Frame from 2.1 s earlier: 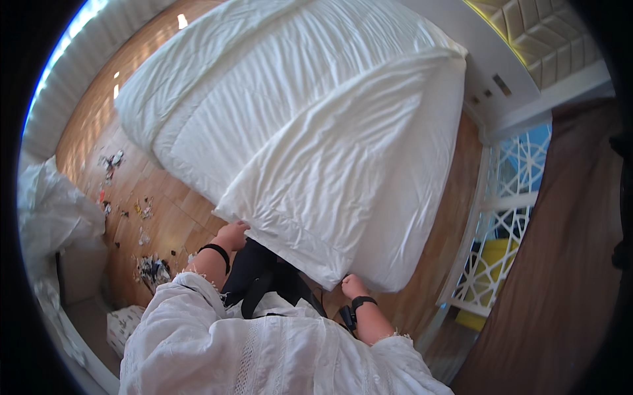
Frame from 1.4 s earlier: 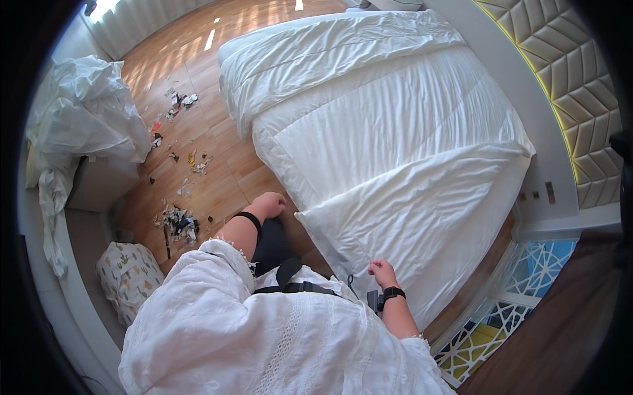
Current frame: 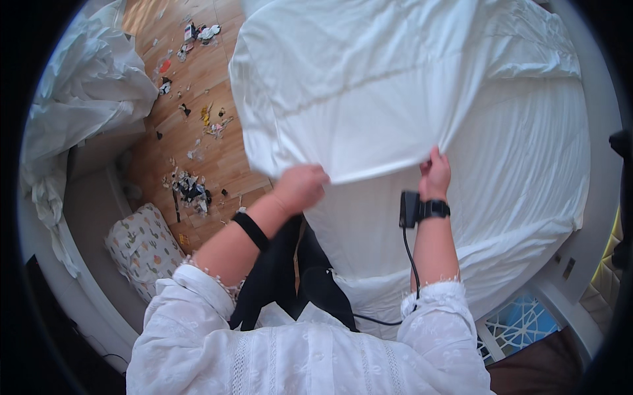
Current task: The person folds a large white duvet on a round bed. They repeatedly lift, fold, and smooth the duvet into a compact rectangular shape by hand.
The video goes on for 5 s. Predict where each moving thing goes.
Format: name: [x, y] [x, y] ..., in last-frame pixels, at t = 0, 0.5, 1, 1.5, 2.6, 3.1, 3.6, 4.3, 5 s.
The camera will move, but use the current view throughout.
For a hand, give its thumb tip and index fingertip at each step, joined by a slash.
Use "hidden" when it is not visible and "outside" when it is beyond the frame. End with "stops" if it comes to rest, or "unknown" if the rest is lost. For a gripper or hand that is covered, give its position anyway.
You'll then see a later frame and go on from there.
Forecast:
large white duvet: [415, 138] [425, 164] [410, 179] [448, 175] [410, 198] [419, 214] [418, 213] [443, 299] [461, 279]
left hand: [317, 186]/[323, 184] [328, 215]/[333, 212] [311, 237]/[318, 234] [303, 248]/[311, 245] [350, 277]/[355, 267] [320, 243]/[318, 235] [314, 226]/[313, 219] [376, 315]/[392, 310] [384, 313]/[388, 310]
right hand: [436, 147]/[432, 152] [427, 189]/[423, 186] [410, 220]/[411, 206] [462, 170]/[460, 161] [401, 259]/[413, 264] [376, 243]/[381, 238] [370, 317]/[380, 318] [365, 328]/[368, 324] [393, 340]/[394, 336]

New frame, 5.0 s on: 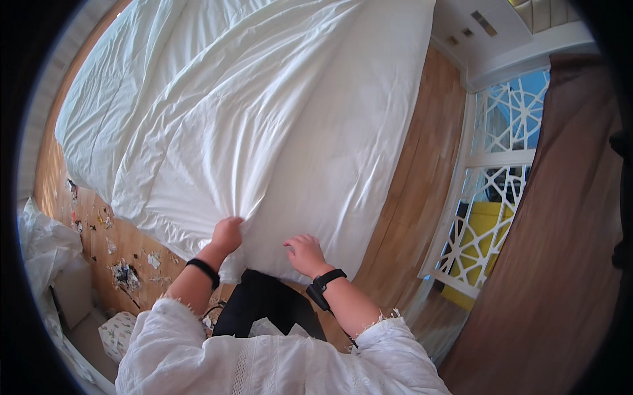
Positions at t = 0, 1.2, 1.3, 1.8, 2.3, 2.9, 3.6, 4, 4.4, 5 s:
large white duvet: [193, 109] [197, 51] [197, 51] [197, 51] [197, 51] [197, 51] [197, 51] outside outside outside
left hand: [237, 228]/[244, 222] [388, 160]/[387, 156] [373, 139]/[371, 136] [398, 51]/[395, 50] [413, 27]/[408, 26] outside outside outside outside outside
right hand: [290, 251]/[287, 245] [451, 189]/[449, 185] [460, 160]/[458, 157] [459, 70]/[456, 68] [469, 39]/[466, 38] [454, 18]/[452, 18] outside/[415, 0] outside outside outside

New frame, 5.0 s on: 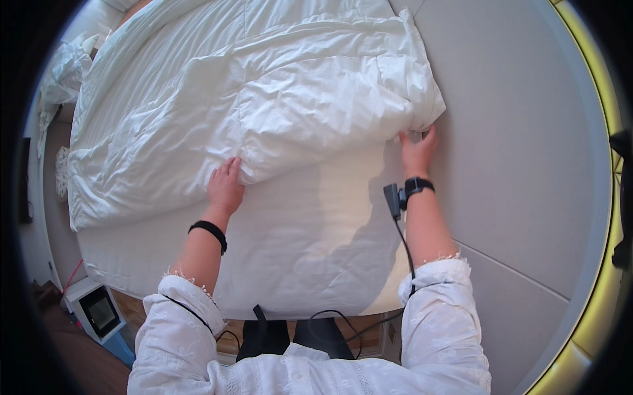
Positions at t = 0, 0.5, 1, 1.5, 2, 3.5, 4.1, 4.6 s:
large white duvet: [252, 99] [235, 105] [222, 189] [258, 156] [243, 149] [219, 146] [264, 161] [232, 181]
left hand: [240, 187]/[239, 162] [231, 212]/[235, 210] [234, 314]/[240, 310] [221, 187]/[221, 163] [255, 107]/[258, 99] [254, 153]/[244, 132] [272, 248]/[269, 222] [216, 268]/[218, 248]
right hand: [405, 135]/[429, 127] [462, 170]/[465, 175] [465, 299]/[471, 300] [401, 177]/[411, 157] [438, 128]/[442, 131] [319, 125]/[319, 102] [370, 188]/[382, 167] [341, 283]/[346, 260]

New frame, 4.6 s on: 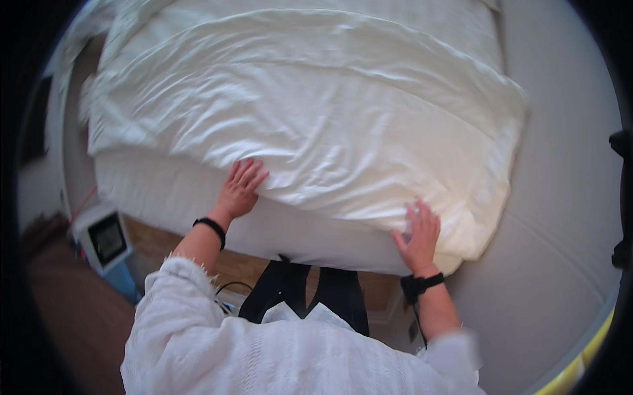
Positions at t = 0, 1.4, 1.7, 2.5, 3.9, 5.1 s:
large white duvet: [307, 94] [178, 85] [164, 83] [176, 78] [213, 84] [196, 65]
left hand: [257, 194]/[266, 170] [145, 164]/[144, 152] [131, 144]/[133, 135] [139, 117]/[137, 105] [133, 68]/[131, 64] [129, 154]/[129, 146]
right hand: [397, 232]/[410, 207] [222, 170]/[219, 155] [174, 155]/[166, 144] [150, 67]/[152, 60] [178, 51]/[180, 43] [169, 154]/[172, 139]

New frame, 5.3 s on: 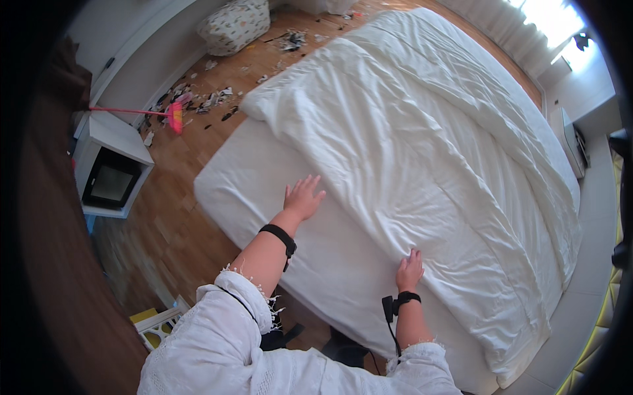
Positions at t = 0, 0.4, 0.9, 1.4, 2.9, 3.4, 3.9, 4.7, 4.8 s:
large white duvet: [435, 163] [435, 163] [435, 163] [435, 163] [398, 139] [376, 118] [377, 101] [372, 106] [373, 105]
left hand: [322, 195]/[316, 178] [185, 171]/[185, 161] [159, 148]/[165, 144] [139, 134]/[141, 136] [351, 36]/[354, 41] [347, 43]/[349, 48] [369, 30]/[376, 32] [397, 17]/[400, 18] [399, 17]/[403, 19]
right hand: [402, 260]/[413, 250] [298, 196]/[308, 190] [264, 127]/[266, 131] [247, 131]/[244, 133] [387, 76]/[382, 81] [359, 58]/[357, 60] [348, 58]/[352, 58] [338, 58]/[339, 60] [330, 58]/[331, 61]

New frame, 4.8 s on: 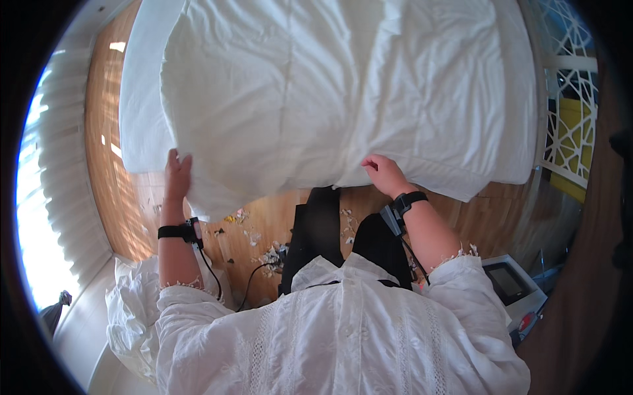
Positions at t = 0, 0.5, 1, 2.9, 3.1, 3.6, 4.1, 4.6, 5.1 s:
large white duvet: [331, 99] [469, 95] [442, 81] [441, 121] [414, 82] [420, 100] [419, 104] [441, 94] [473, 76]
left hand: [191, 159]/[186, 152] [524, 161]/[523, 138] [451, 177]/[450, 176] [470, 217]/[460, 207] [441, 197]/[433, 194] [346, 181]/[344, 175] [340, 192]/[337, 188] [414, 175]/[405, 171] [469, 148]/[458, 138]
right hand: [369, 167]/[366, 165] [497, 251]/[496, 248] [507, 272]/[506, 269] [500, 161]/[493, 156] [487, 157]/[493, 161] [469, 153]/[462, 139] [466, 170]/[455, 161] [478, 136]/[473, 130] [509, 146]/[504, 138]

